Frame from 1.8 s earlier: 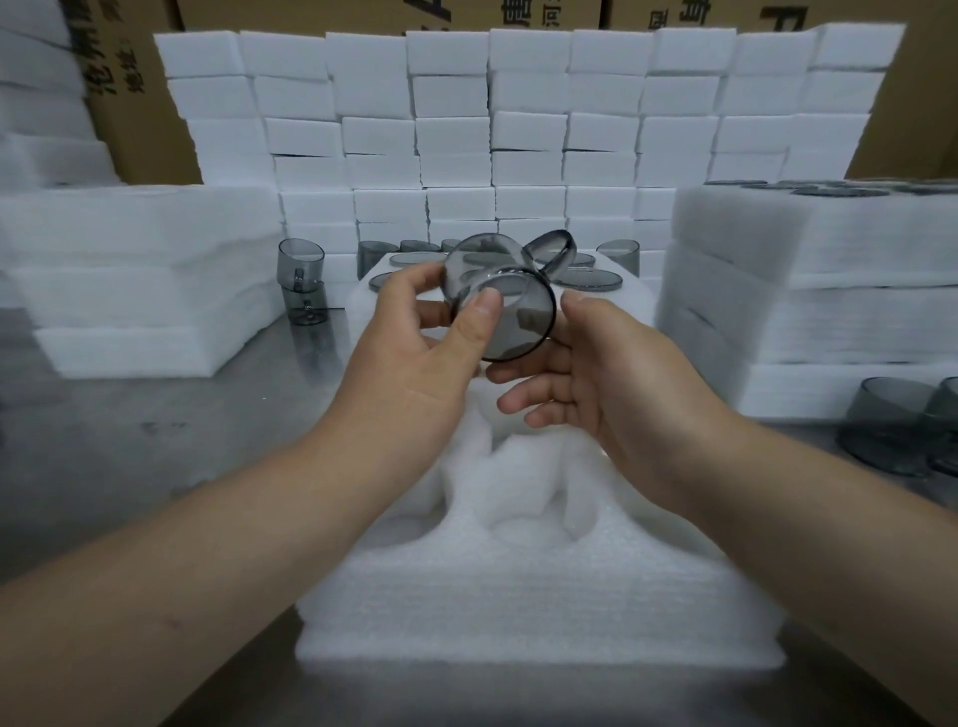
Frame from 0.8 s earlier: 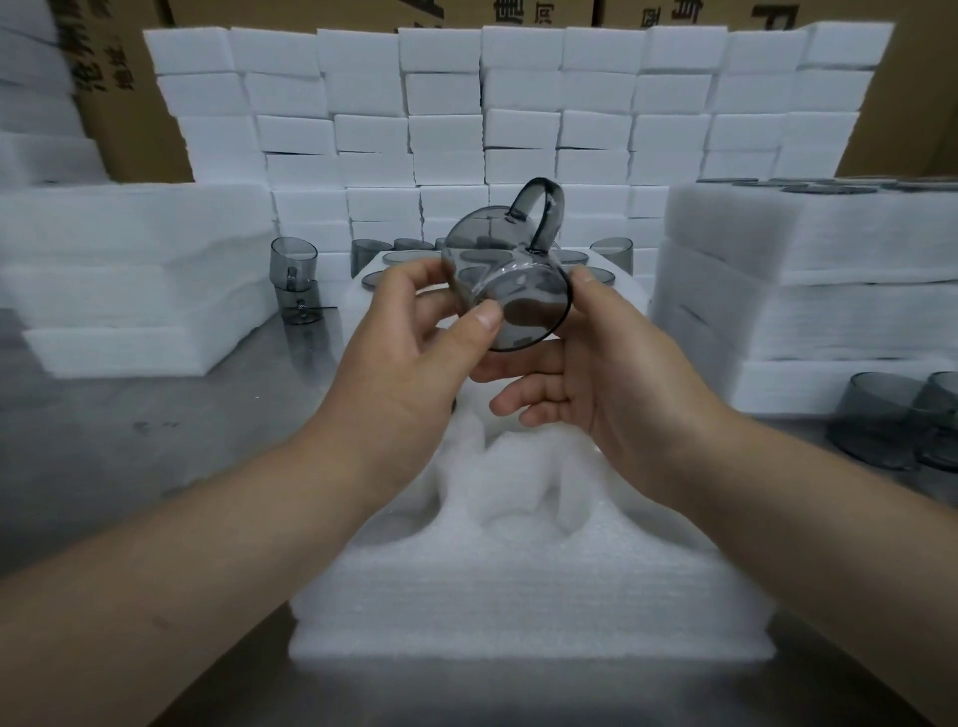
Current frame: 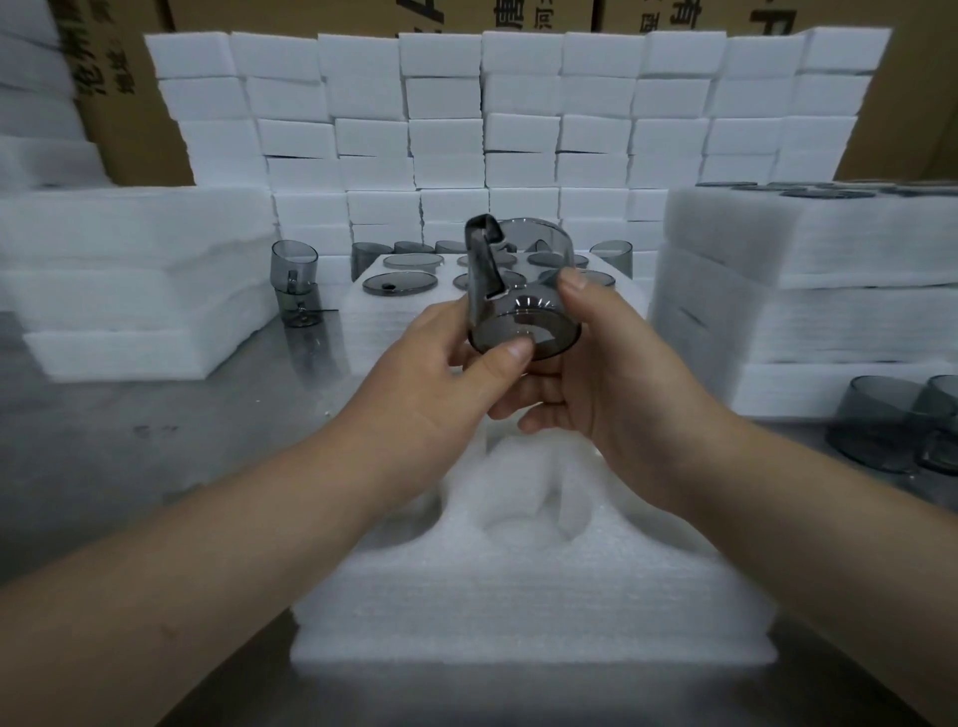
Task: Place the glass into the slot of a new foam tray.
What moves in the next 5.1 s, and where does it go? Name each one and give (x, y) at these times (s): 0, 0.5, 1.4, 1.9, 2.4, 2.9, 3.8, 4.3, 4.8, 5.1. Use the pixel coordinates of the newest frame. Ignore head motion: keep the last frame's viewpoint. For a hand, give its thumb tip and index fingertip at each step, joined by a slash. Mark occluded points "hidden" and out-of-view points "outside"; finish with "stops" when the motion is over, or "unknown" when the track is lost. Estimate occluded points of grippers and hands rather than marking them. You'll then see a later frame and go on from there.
smoky glass mug with handle: (522, 288) (535, 280) (529, 305) (522, 317) (520, 309) (522, 307) (528, 292) (518, 285) (519, 321) (515, 351)
left hand: (531, 339)/(545, 322) (500, 315)/(486, 289) (517, 330)/(497, 256) (532, 357)/(508, 284) (540, 369)/(511, 274) (544, 364)/(495, 249) (514, 332)/(521, 255) (487, 295)/(493, 238) (526, 327)/(508, 285) (537, 358)/(516, 330)
right hand: (546, 279)/(463, 331) (525, 278)/(486, 300) (522, 306)/(502, 293) (561, 267)/(531, 299) (568, 263)/(519, 269) (575, 259)/(527, 266) (580, 255)/(511, 261) (567, 269)/(506, 283) (554, 274)/(498, 322) (581, 272)/(531, 314)

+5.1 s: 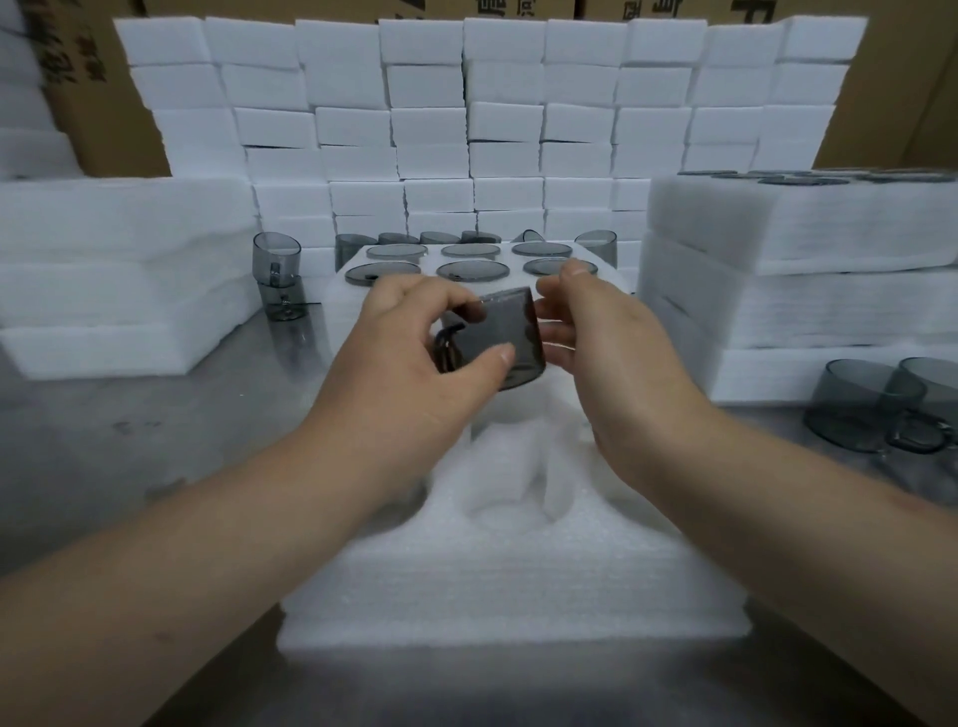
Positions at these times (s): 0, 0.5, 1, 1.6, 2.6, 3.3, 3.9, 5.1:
smoky glass mug with handle: (497, 339) (503, 369) (505, 375) (503, 380) (505, 386) (502, 394) (505, 396) (488, 395)
left hand: (519, 345)/(498, 318) (537, 392)/(508, 362) (504, 344)/(511, 358) (479, 338)/(496, 320) (476, 367)/(517, 333) (483, 393)/(515, 349) (488, 393)/(511, 359) (411, 186)/(440, 196)
right hand: (561, 259)/(513, 302) (520, 305)/(502, 311) (519, 321)/(502, 314) (511, 335)/(493, 318) (534, 353)/(498, 315) (501, 383)/(492, 361) (521, 372)/(488, 341) (485, 377)/(468, 369)

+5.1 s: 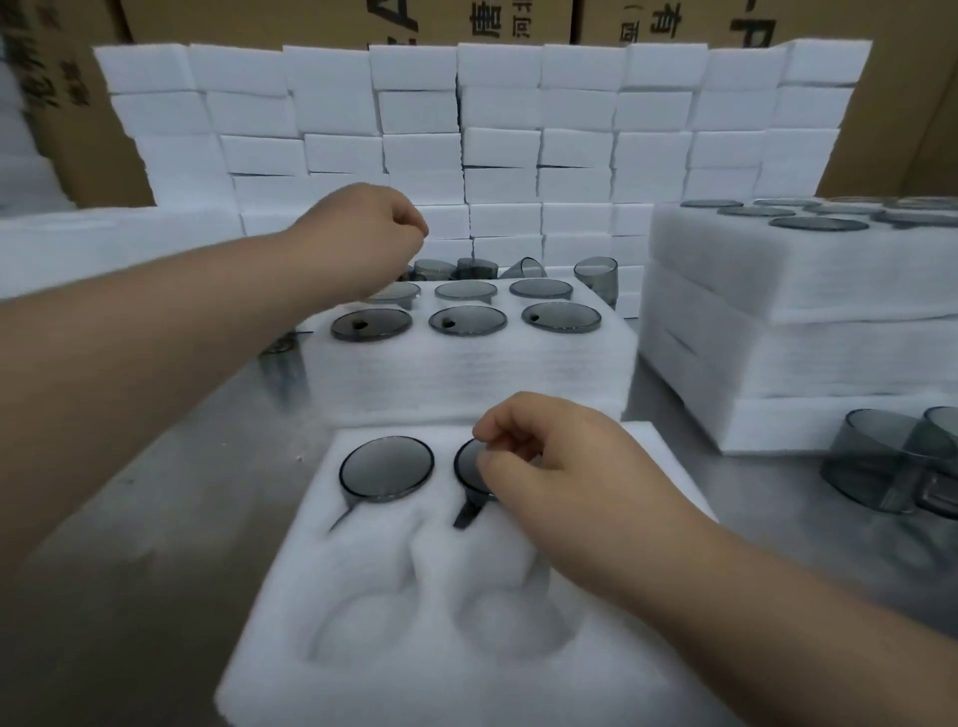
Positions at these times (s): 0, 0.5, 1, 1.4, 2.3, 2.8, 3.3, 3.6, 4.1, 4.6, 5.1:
smoky glass mug with handle: (342, 291) (342, 291) (357, 273) (314, 207) hidden hidden hidden hidden hidden (520, 407) (470, 455)
left hand: (401, 228)/(433, 237) (367, 282)/(377, 256) (341, 270)/(341, 273) (293, 204)/(281, 203) (453, 332)/(467, 319) (442, 339)/(454, 337) (438, 353)/(471, 331) (435, 343)/(495, 334) (458, 341)/(465, 286) (511, 416)/(464, 275) (515, 413)/(441, 274)
right hand: (481, 448)/(462, 440) (469, 464)/(448, 424) (449, 474)/(444, 477) (459, 468)/(442, 457) (527, 364)/(517, 304) (514, 351)/(492, 340) (550, 345)/(468, 348) (558, 336)/(461, 361) (536, 335)/(471, 352) (543, 321)/(506, 335) (534, 326)/(493, 327)

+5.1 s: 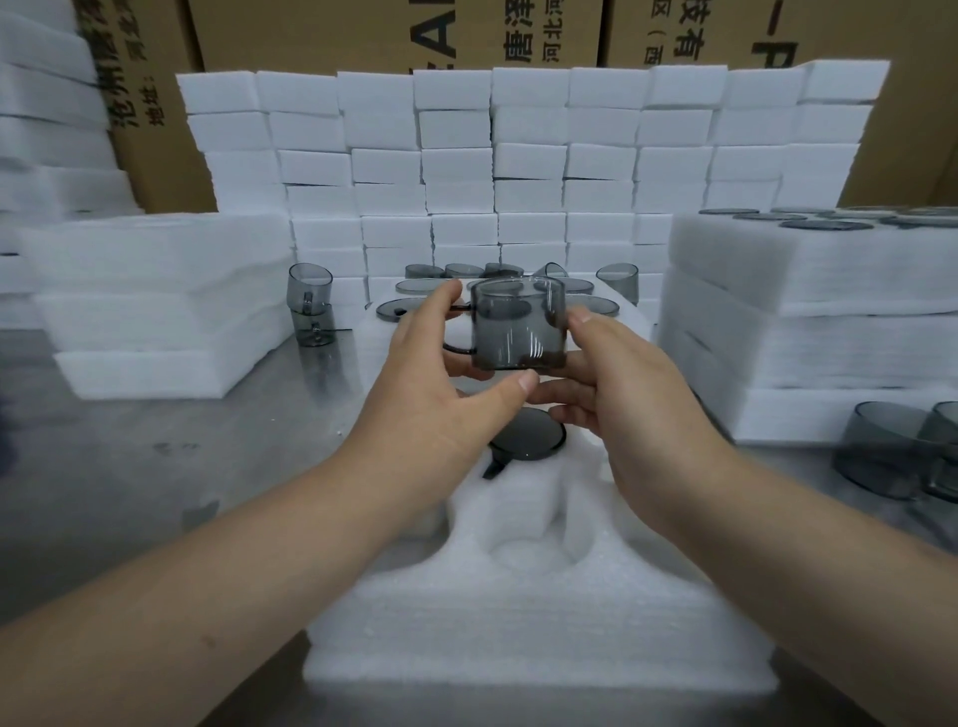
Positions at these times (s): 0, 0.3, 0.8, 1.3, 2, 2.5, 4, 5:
smoky glass mug with handle: (516, 322) (517, 327) (514, 347) (523, 339) (500, 311) (464, 314) (496, 344) (637, 388)
left hand: (540, 376)/(476, 261) (543, 363)/(487, 268) (542, 403)/(519, 311) (546, 393)/(498, 283) (460, 295)/(503, 320) (375, 282)/(471, 314) (566, 382)/(482, 297) (574, 471)/(588, 411)
right hand: (557, 306)/(521, 308) (543, 324)/(525, 290) (551, 358)/(537, 323) (563, 337)/(537, 291) (580, 297)/(527, 316) (553, 307)/(508, 311) (509, 312)/(500, 257) (616, 428)/(589, 332)

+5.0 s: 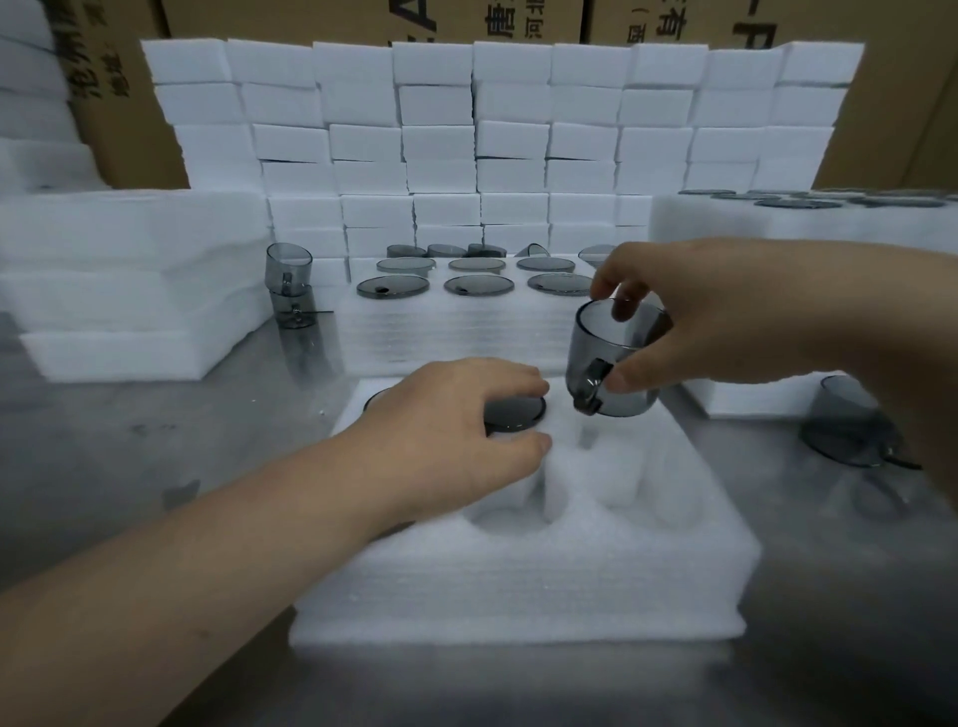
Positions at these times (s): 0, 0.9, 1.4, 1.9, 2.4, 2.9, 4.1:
smoky glass mug with handle: (614, 358) (605, 381) (602, 389) (607, 392) (609, 400) (607, 403) (627, 396)
left hand: (554, 441)/(568, 385) (576, 464)/(597, 355) (573, 469)/(618, 358) (566, 469)/(612, 362) (573, 470)/(605, 369) (565, 464)/(605, 382) (482, 383)/(523, 367)
right hand: (593, 396)/(568, 306) (585, 414)/(552, 335) (580, 420)/(554, 343) (570, 364)/(556, 345) (584, 386)/(552, 339) (578, 392)/(548, 336) (521, 366)/(491, 334)

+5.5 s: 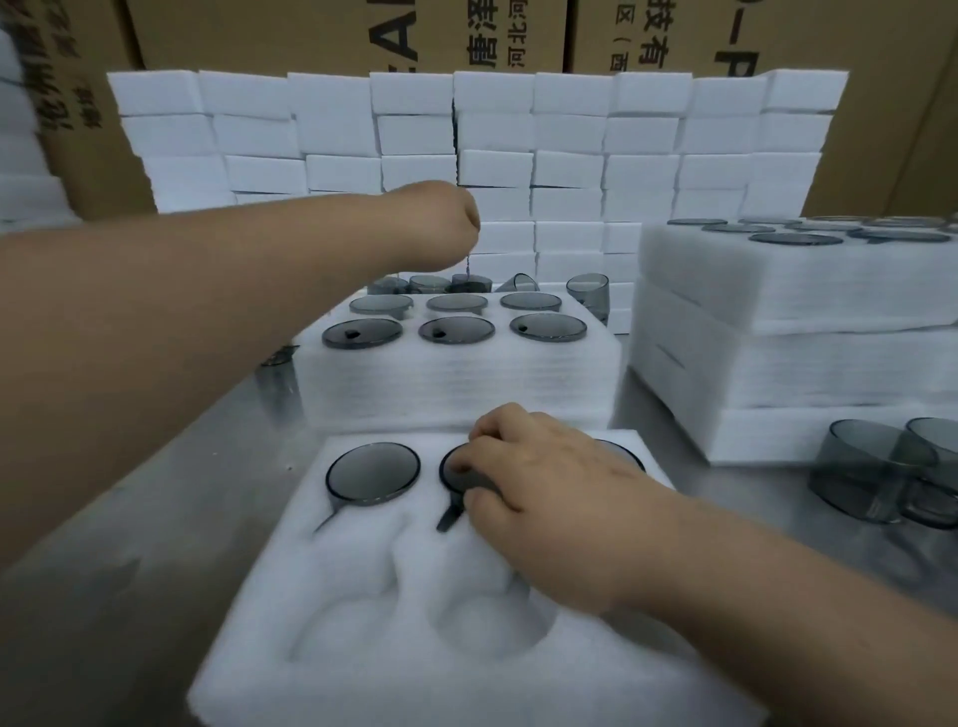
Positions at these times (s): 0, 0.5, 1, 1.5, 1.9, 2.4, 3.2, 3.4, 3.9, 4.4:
smoky glass mug with handle: (470, 283) (470, 283) (470, 283) (474, 282) (467, 216) (429, 153) (467, 355) (464, 357) (488, 381) (493, 367)
right hand: (447, 468)/(419, 452) (441, 470)/(413, 451) (442, 469)/(417, 453) (444, 468)/(416, 449) (445, 470)/(420, 454) (448, 470)/(420, 452) (534, 373)/(491, 351) (555, 348)/(494, 356) (555, 321)/(461, 363) (572, 320)/(481, 372)

